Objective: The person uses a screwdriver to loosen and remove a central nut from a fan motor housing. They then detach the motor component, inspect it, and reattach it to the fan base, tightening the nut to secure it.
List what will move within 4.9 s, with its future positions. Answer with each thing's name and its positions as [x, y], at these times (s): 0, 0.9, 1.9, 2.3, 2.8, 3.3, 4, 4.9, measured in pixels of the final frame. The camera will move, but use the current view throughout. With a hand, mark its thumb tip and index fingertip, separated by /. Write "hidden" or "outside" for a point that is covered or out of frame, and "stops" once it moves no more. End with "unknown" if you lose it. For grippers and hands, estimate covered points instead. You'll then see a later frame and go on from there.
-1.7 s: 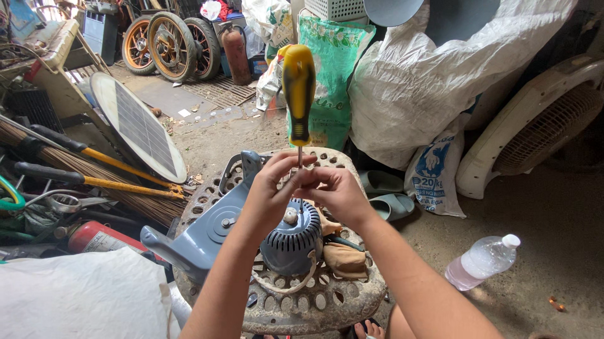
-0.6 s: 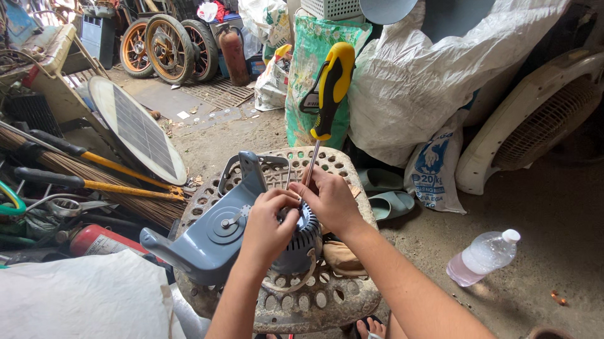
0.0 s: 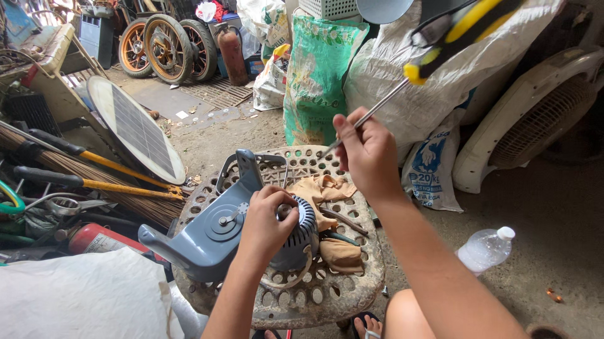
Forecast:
yellow and black screwdriver: [422, 70] [426, 198] [425, 197] [362, 134] [306, 127] [318, 128] [301, 124] [305, 87]
left hand: [297, 209]/[293, 204] [305, 226]/[303, 208] [294, 222]/[276, 200] [287, 224]/[263, 203] [276, 225]/[250, 204] [277, 224]/[257, 212] [276, 223]/[256, 210] [264, 214]/[260, 216]
right hand: [338, 122]/[344, 142] [364, 222]/[364, 234] [364, 222]/[363, 231] [301, 182]/[302, 192] [266, 186]/[271, 194] [269, 182]/[274, 189] [260, 182]/[270, 192] [262, 143]/[275, 163]

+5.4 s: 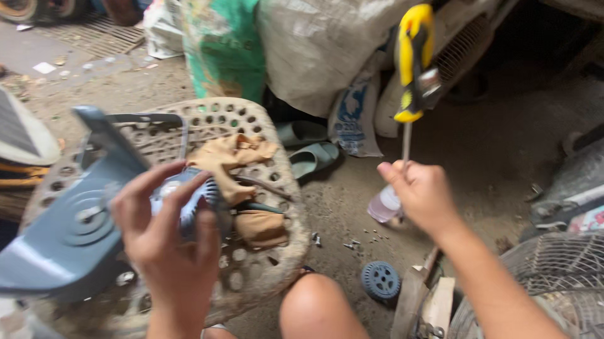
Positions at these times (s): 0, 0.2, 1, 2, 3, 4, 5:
yellow and black screwdriver: [410, 105] [358, 147] [290, 87] [313, 73] outside outside outside
small metal screw: hidden hidden [319, 223] [327, 216] hidden [198, 191] [205, 190]
left hand: [200, 210]/[201, 178] [359, 177]/[348, 152] [308, 93]/[303, 85] [337, 72]/[331, 67] outside [23, 208]/[18, 207] [23, 198]/[17, 198]
right hand: [381, 168]/[392, 188] [353, 196]/[359, 210] [321, 221]/[321, 220] [329, 213]/[327, 213] [194, 186]/[189, 183] [190, 194]/[178, 183] [193, 180]/[191, 175]

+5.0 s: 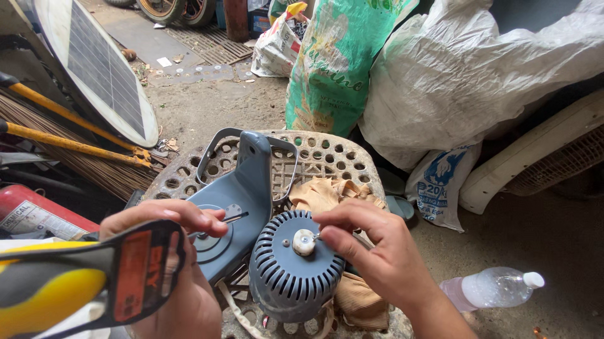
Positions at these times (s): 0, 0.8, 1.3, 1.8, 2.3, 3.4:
yellow and black screwdriver: [99, 273] [381, 87] [381, 79] [378, 81] [372, 91] [360, 95]
blue-grey fan motor with bracket: [271, 252] [271, 252] [270, 253] [270, 254] [269, 252] [296, 267]
left hand: [177, 222]/[169, 217] [332, 158]/[327, 121] [318, 253]/[314, 230] [318, 247]/[315, 232] [315, 243]/[310, 236] [358, 158]/[363, 139]
right hand: [328, 234]/[321, 223] [353, 203]/[339, 191] [339, 191]/[330, 178] [336, 186]/[328, 174] [330, 192]/[325, 180] [342, 202]/[325, 189]

